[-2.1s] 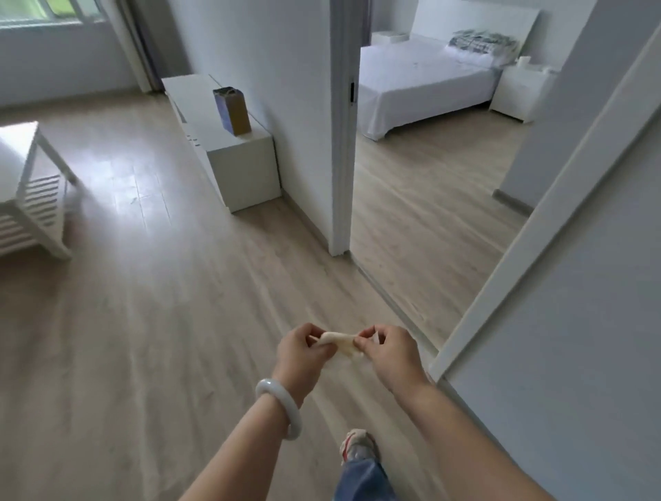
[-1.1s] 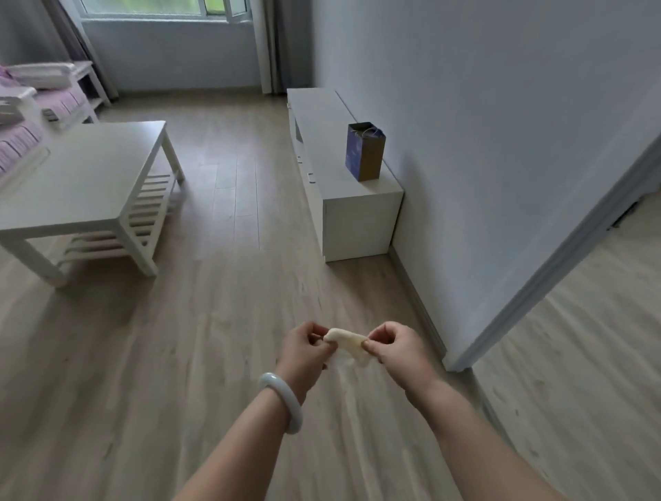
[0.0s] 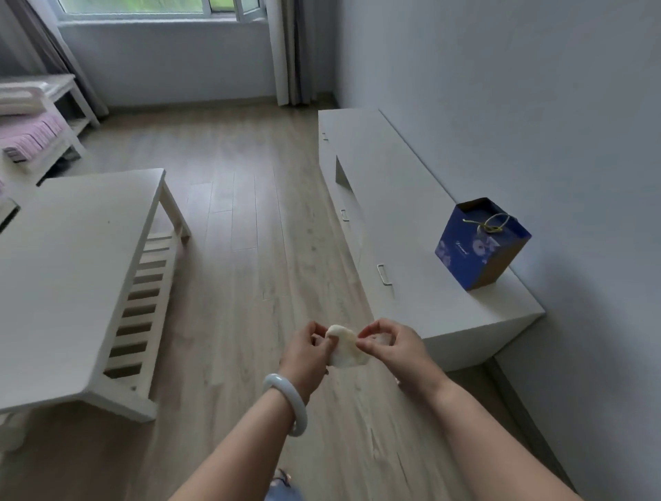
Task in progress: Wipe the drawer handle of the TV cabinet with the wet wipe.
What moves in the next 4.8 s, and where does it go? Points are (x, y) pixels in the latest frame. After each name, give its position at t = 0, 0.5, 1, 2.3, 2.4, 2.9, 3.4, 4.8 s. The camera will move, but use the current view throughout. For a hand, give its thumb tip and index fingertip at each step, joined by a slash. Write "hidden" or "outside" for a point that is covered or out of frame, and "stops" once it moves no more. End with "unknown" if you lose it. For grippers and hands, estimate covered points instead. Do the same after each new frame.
white stained wet wipe: (346, 347) (341, 231) (356, 194) (380, 273) (381, 277) (382, 276) (376, 267) (377, 260)
left hand: (332, 335)/(331, 342) (337, 231)/(337, 225) (351, 189)/(354, 187) (394, 256)/(410, 260) stops
right hand: (355, 344)/(360, 343) (349, 232)/(345, 232) (366, 194)/(362, 194) (385, 275)/(384, 278) (384, 278)/(385, 282) (390, 283)/(391, 280) (384, 272)/(380, 270) (383, 265)/(382, 265)

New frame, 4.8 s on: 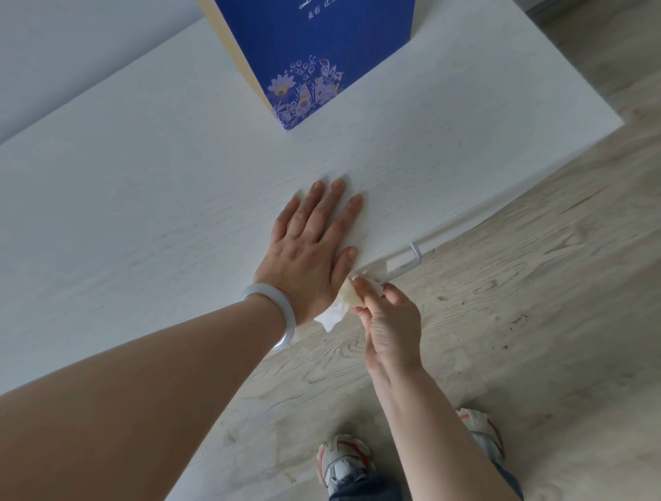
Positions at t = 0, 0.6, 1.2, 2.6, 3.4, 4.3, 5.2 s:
white stained wet wipe: (344, 300) (354, 301) (424, 264) (414, 268) (411, 274) (402, 291) (376, 302)
right hand: (357, 277)/(360, 278) (356, 284)/(359, 282) (429, 232)/(435, 235) (418, 245)/(429, 251) (408, 250)/(412, 252) (402, 265)/(419, 280) (371, 276)/(384, 275)

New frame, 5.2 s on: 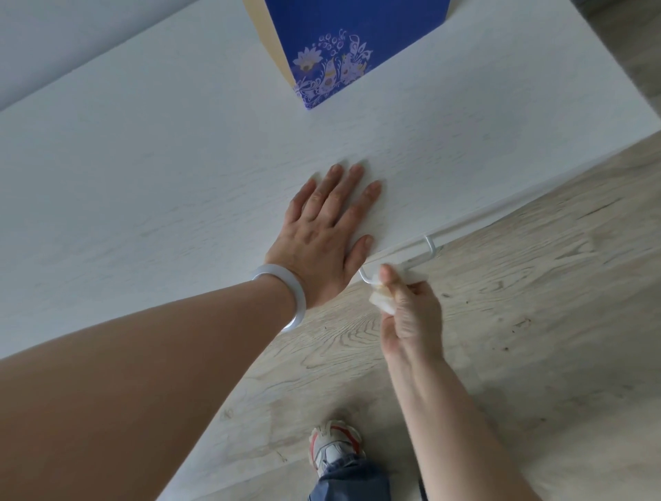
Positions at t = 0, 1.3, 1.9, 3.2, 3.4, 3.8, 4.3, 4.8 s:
white stained wet wipe: (385, 293) (395, 290) (417, 281) (432, 265) (431, 259) (424, 272) (430, 263) (436, 256)
right hand: (382, 266)/(395, 267) (379, 277)/(378, 268) (407, 255)/(413, 256) (431, 237)/(427, 243) (430, 245)/(433, 240) (425, 253)/(428, 263) (430, 237)/(435, 250) (436, 234)/(441, 240)

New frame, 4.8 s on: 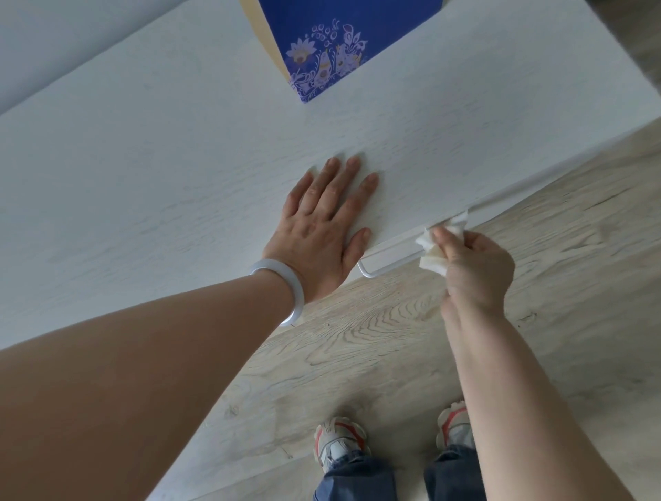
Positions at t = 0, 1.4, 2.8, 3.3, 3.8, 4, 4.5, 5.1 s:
white stained wet wipe: (436, 248) (365, 288) (377, 292) (360, 280) (367, 274) (402, 278) (432, 256) (429, 247)
right hand: (435, 225)/(440, 232) (363, 262)/(365, 273) (371, 271)/(372, 274) (346, 276)/(356, 262) (354, 267)/(358, 262) (398, 265)/(404, 264) (425, 238)/(433, 239) (435, 229)/(436, 226)

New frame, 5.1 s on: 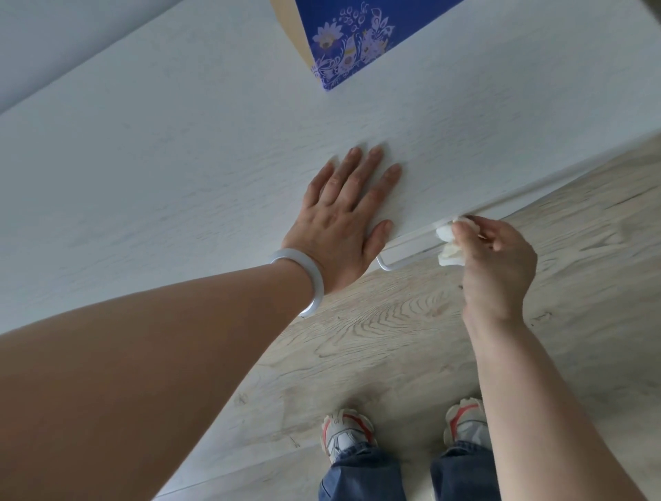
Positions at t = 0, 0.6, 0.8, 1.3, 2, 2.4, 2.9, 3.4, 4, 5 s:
white stained wet wipe: (451, 242) (447, 255) (452, 246) (422, 259) (439, 264) (419, 268) (375, 274) (387, 280) (392, 283) (443, 245)
right hand: (458, 223)/(459, 220) (449, 238)/(453, 245) (452, 224)/(453, 228) (424, 246)/(427, 249) (442, 240)/(445, 243) (420, 246)/(424, 250) (366, 258)/(369, 255) (377, 267)/(383, 259) (386, 261)/(389, 264) (450, 232)/(446, 233)

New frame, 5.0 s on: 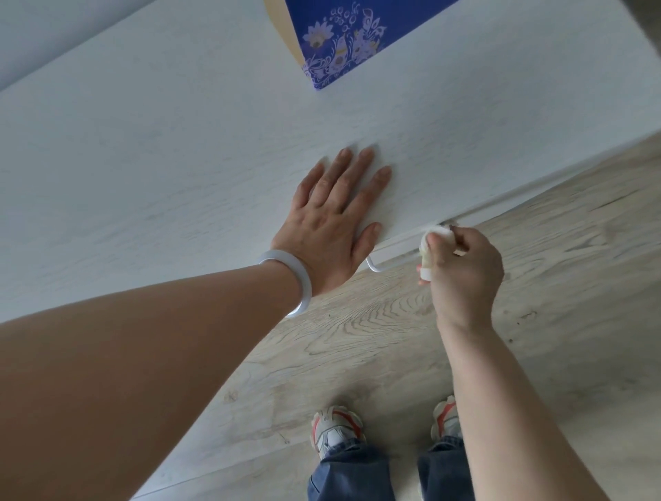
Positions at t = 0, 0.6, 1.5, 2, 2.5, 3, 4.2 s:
white stained wet wipe: (432, 248) (433, 265) (424, 258) (397, 268) (444, 241) (385, 270) (408, 266)
right hand: (438, 235)/(435, 236) (440, 247)/(438, 276) (423, 240)/(416, 259) (399, 251)/(393, 271) (445, 227)/(445, 251) (382, 255)/(375, 263) (397, 267)/(407, 247)

